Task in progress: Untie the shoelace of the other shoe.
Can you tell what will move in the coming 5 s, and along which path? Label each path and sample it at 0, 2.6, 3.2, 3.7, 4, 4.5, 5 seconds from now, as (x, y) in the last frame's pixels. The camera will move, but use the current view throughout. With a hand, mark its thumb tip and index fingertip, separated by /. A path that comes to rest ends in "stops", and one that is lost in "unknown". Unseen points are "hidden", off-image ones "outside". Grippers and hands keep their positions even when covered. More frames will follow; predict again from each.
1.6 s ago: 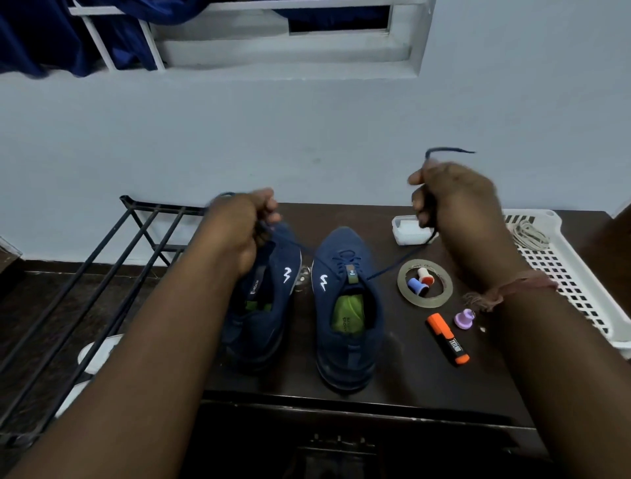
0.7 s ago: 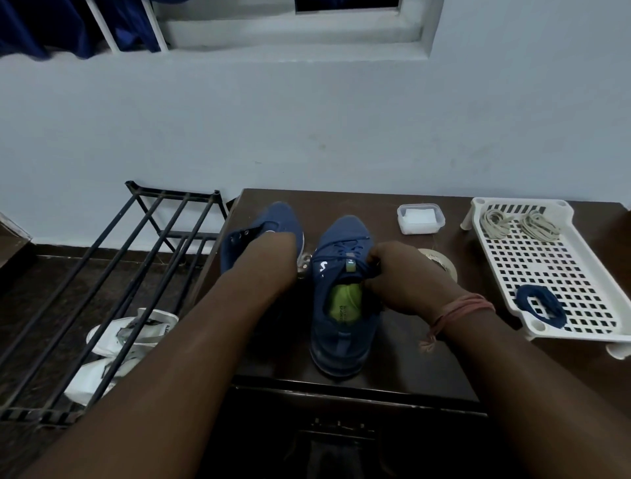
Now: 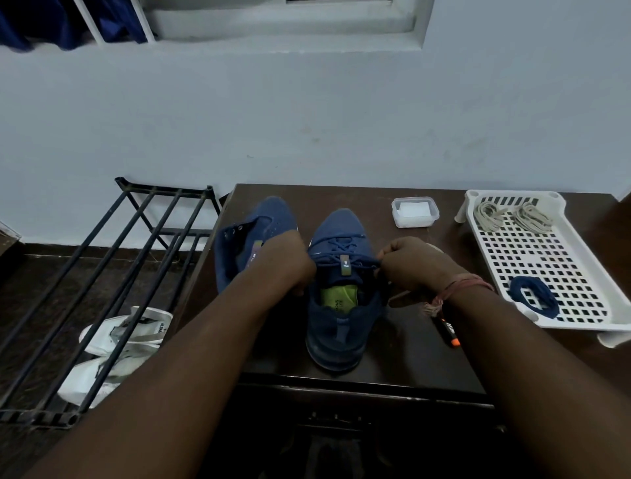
navy blue shoelace: (341, 253) (318, 216) (378, 261) (330, 252) (324, 259) (348, 248) (372, 226)
left hand: (305, 276)/(299, 260) (284, 149)/(304, 152) (335, 274)/(314, 269) (307, 259)/(307, 261) (311, 270)/(310, 270) (309, 270)/(308, 269) (318, 259)/(337, 257)

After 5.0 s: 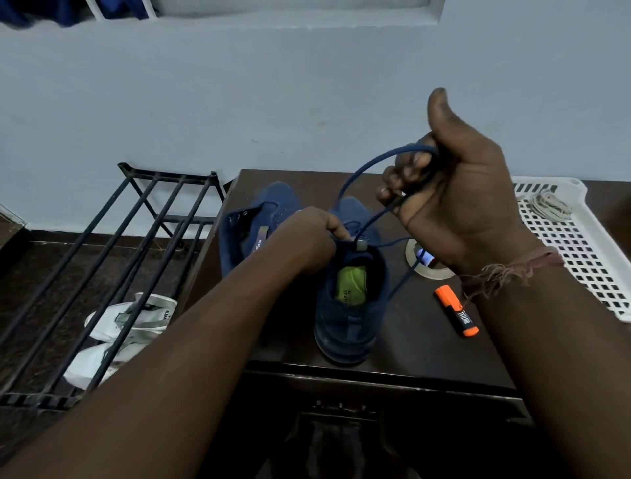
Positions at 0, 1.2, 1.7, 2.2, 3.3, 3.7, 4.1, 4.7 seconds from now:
navy blue sneaker with green insole: (351, 282) (349, 280) (350, 283) (351, 283) (353, 282) (357, 294) (357, 283) (356, 282)
navy blue shoelace: (386, 207) (332, 226) (373, 235) (403, 192) (351, 238) (378, 247) (368, 238) (360, 232)
left hand: (326, 245)/(346, 243) (292, 182)/(276, 170) (328, 241)/(323, 248) (325, 244)/(321, 246) (312, 242)/(307, 245) (377, 239)/(367, 239) (346, 220)/(354, 212) (367, 195)/(357, 210)
right hand: (432, 97)/(422, 164) (374, 258)/(358, 243) (359, 190)/(377, 216) (472, 82)/(471, 137) (394, 250)/(396, 251) (394, 250)/(393, 249) (391, 254)/(395, 249) (390, 249)/(395, 247)

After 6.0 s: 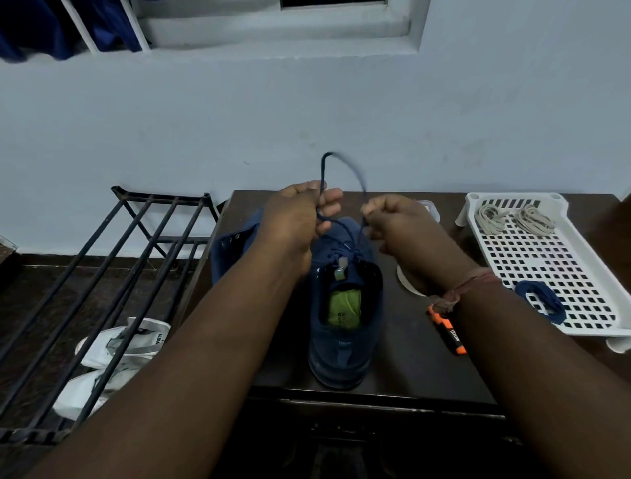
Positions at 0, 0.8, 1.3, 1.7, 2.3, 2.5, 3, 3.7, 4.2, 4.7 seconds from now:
navy blue shoelace: (340, 223) (324, 240) (340, 243) (358, 237) (356, 249) (349, 257) (344, 253) (347, 246) (335, 236) (343, 253)
right hand: (364, 215)/(362, 223) (333, 273)/(332, 259) (352, 186)/(349, 227) (408, 143)/(382, 196) (357, 196)/(367, 239) (353, 260)/(371, 262) (375, 256)/(380, 253) (368, 256)/(374, 254) stops

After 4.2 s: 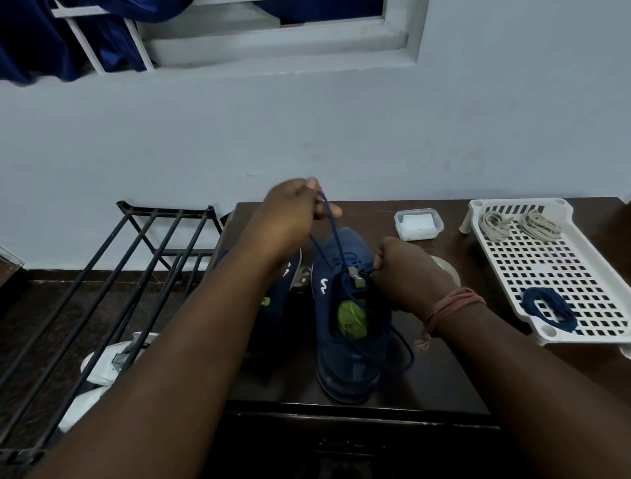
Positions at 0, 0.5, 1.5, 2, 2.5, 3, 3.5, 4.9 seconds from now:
navy blue shoelace: (339, 247) (348, 264) (349, 264) (353, 265) (348, 269) (346, 266) (380, 256) (366, 250)
left hand: (311, 182)/(327, 202) (341, 240)/(319, 251) (325, 281)/(316, 279) (325, 282)/(319, 277) (319, 267)/(317, 270) (323, 271)/(319, 272) (320, 271)/(318, 271) (357, 260)/(349, 262)
right hand: (376, 271)/(378, 264) (374, 268)/(377, 263) (382, 260)/(376, 267) (374, 256)/(399, 264) (362, 262)/(364, 258) (349, 270)/(366, 271) (393, 197)/(383, 204) (385, 269)/(392, 269)

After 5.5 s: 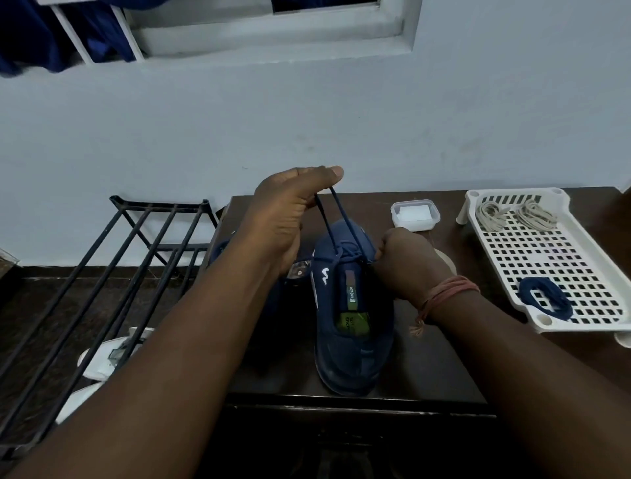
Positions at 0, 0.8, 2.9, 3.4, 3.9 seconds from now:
navy blue shoelace: (343, 222) (358, 259) (351, 248) (338, 250) (366, 252)
left hand: (340, 174)/(332, 182) (349, 278)/(342, 279) unknown
right hand: (377, 258)/(381, 257) (373, 257)/(380, 256) (379, 190)/(380, 210) (349, 230)/(352, 241) (402, 160)/(412, 182)

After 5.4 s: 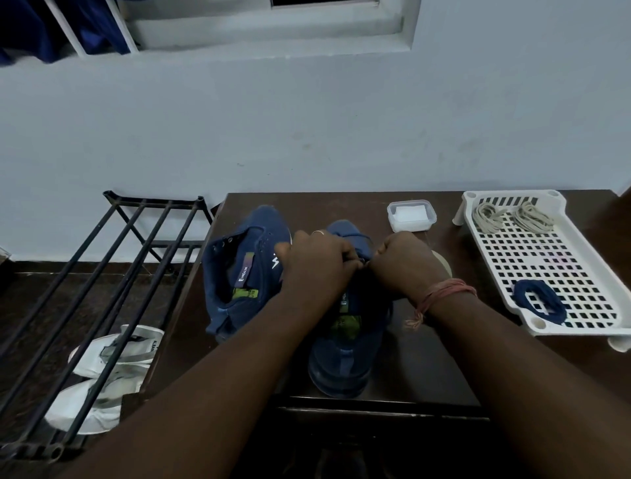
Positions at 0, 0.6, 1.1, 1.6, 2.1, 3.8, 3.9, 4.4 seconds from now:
navy blue shoelace: (357, 255) (359, 253) (329, 246) (352, 240) (314, 251) (353, 256) (355, 260) (347, 238)
left hand: (355, 255)/(349, 253) (341, 246)/(345, 251) (305, 182)/(319, 181) (342, 205)/(334, 223) (240, 140)/(251, 161) (310, 255)/(309, 256) stops
right hand: (377, 262)/(380, 264) (377, 260)/(382, 262) (376, 260)/(378, 261) (373, 258)/(378, 259) (370, 262)/(368, 248) (388, 182)/(392, 204) (383, 188)/(400, 208) (368, 201)/(361, 218)

